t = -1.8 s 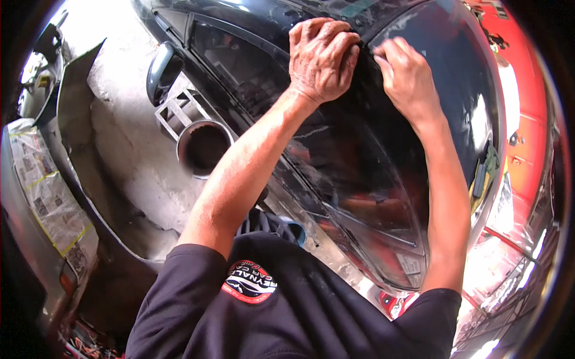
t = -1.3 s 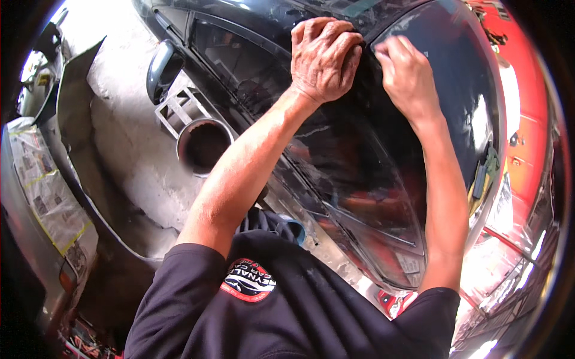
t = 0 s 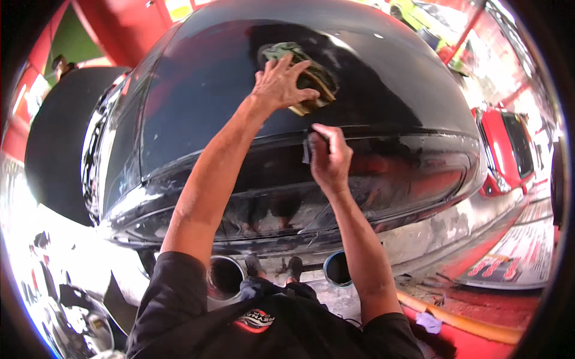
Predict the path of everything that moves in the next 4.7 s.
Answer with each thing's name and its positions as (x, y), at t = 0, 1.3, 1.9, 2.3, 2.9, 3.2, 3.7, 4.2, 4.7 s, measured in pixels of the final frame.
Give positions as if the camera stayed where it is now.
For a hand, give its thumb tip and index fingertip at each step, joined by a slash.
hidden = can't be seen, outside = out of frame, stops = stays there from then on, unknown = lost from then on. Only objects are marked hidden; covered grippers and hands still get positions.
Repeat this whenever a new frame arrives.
small dark folded sandpaper: (308, 149) (304, 145) (316, 107) (322, 107) (331, 102) (345, 99) (327, 103) (311, 121) (286, 138)
green rag: (286, 53) (217, 84) (233, 100) (205, 152) (209, 150) (186, 154) (160, 160) (153, 169) (147, 177)
stained yellow sheet: (314, 95) (257, 85) (306, 80) stops
left hand: (316, 96)/(306, 63) (230, 79)/(214, 76) (239, 79)/(235, 77) (254, 141)/(242, 142) (265, 143)/(254, 146) (248, 152)/(242, 155) (169, 170)/(165, 167) (250, 152)/(240, 153) (146, 177)/(144, 173)
right hand: (314, 134)/(317, 127) (307, 135)/(306, 124) (309, 101)/(312, 84) (316, 97)/(318, 83) (328, 92)/(329, 82) (342, 95)/(345, 86) (326, 95)/(331, 89) (304, 123)/(308, 99) (295, 137)/(286, 129)

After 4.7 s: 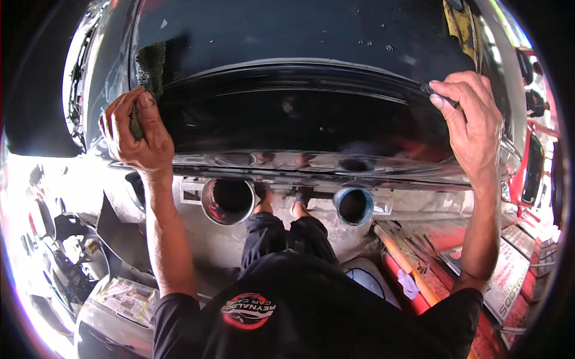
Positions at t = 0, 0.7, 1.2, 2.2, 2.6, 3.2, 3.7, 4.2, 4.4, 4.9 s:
small dark folded sandpaper: (430, 90) (425, 87) (363, 70) (384, 81) (369, 75) (345, 67) (323, 61) (348, 64) (356, 65) (411, 78)
green rag: (144, 94) (142, 87) (142, 90) (127, 113) (141, 88) (138, 97) (151, 75) (151, 78) (147, 82) (144, 81)
left hand: (142, 96)/(138, 89) (142, 94)/(137, 85) (145, 92)/(138, 84) (127, 112)/(124, 102) (137, 102)/(136, 92) (136, 106)/(132, 97) (158, 85)/(147, 81) (160, 83)/(148, 79) (153, 92)/(143, 87) (149, 93)/(144, 84)
right hand: (441, 96)/(439, 80) (429, 91)/(429, 83) (380, 75)/(375, 65) (397, 89)/(397, 87) (386, 82)/(384, 82) (371, 74)/(377, 79) (340, 64)/(340, 55) (274, 58)/(267, 49) (372, 73)/(365, 62) (365, 69)/(362, 65)

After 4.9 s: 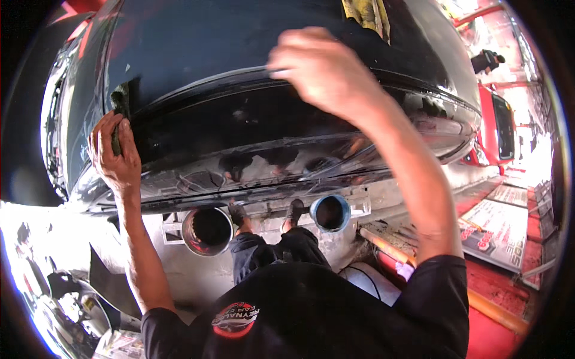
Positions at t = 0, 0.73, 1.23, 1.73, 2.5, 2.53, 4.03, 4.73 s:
small dark folded sandpaper: (330, 68) (390, 73) (412, 80) (399, 78) hidden hidden hidden (443, 77)
green rag: (119, 112) (247, 55) (205, 65) (199, 66) (196, 69) (194, 71) (213, 61) (383, 76)
left hand: (123, 121)/(118, 115) (272, 61)/(260, 61) (225, 65)/(215, 68) (222, 69)/(210, 71) (219, 72)/(208, 73) (215, 74)/(206, 75) (229, 67)/(217, 51) (427, 95)/(424, 88)
right hand: (286, 71)/(283, 68) (397, 75)/(398, 73) (416, 81)/(415, 78) (402, 78)/(403, 74) (327, 68)/(330, 63) (356, 70)/(357, 65) (288, 60)/(280, 60) (442, 73)/(442, 71)

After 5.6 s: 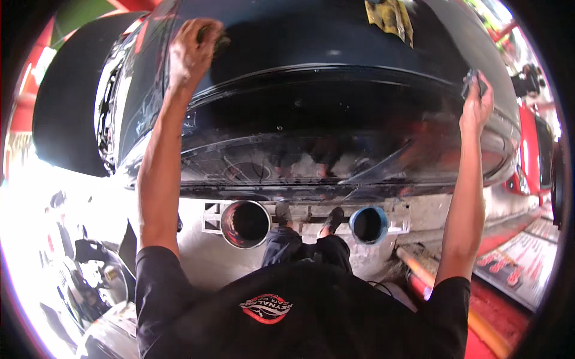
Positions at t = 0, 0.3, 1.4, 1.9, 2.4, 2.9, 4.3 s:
small dark folded sandpaper: (471, 84) (473, 83) (340, 149) (308, 152) (312, 165) (336, 180) (311, 148)
left hand: (216, 31)/(213, 24) (220, 55)/(200, 29) (323, 147)/(323, 143) (291, 152)/(293, 138) (306, 176)/(302, 156) (327, 186)/(324, 178) (308, 155)/(313, 143)
right hand: (474, 78)/(476, 72) (475, 76)/(476, 70) (339, 155)/(338, 145) (317, 157)/(314, 152) (316, 176)/(320, 167) (338, 185)/(352, 156) (315, 169)/(320, 155)

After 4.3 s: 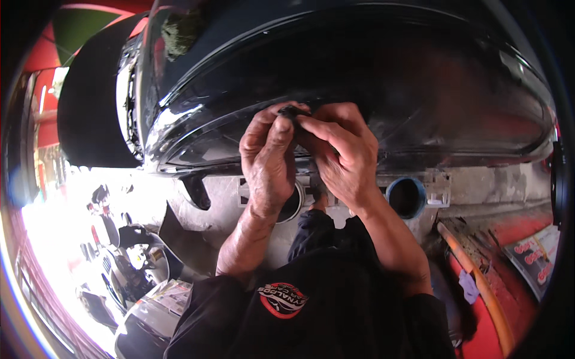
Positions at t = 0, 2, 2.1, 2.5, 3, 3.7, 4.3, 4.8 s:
small dark folded sandpaper: (292, 114) hidden hidden hidden hidden (415, 12) hidden hidden
left hand: (286, 123)/(292, 108) (352, 14)/(363, 6) (374, 13)/(385, 8) (391, 3)/(400, 1) (441, 12)/(442, 9) (415, 12)/(424, 9) (433, 9)/(434, 4) (484, 24)/(483, 21)

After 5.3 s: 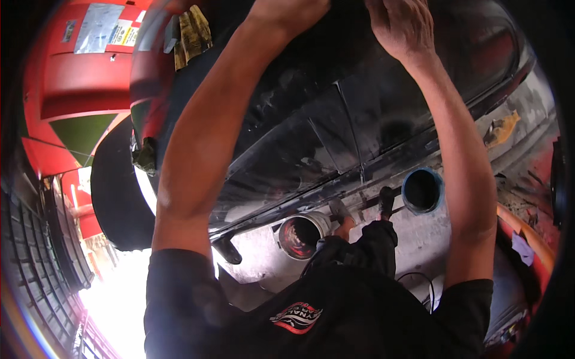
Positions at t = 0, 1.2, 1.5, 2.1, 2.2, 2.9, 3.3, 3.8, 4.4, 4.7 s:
small dark folded sandpaper: hidden (283, 29) (274, 36) (257, 52) (254, 55) hidden hidden hidden hidden hidden
left hand: outside (289, 25)/(289, 16) outside (314, 6)/(313, 1) (252, 63)/(253, 57) (246, 65)/(255, 55) (235, 98)/(237, 90) (293, 47)/(301, 36) (223, 112)/(224, 96) (190, 140)/(186, 135)

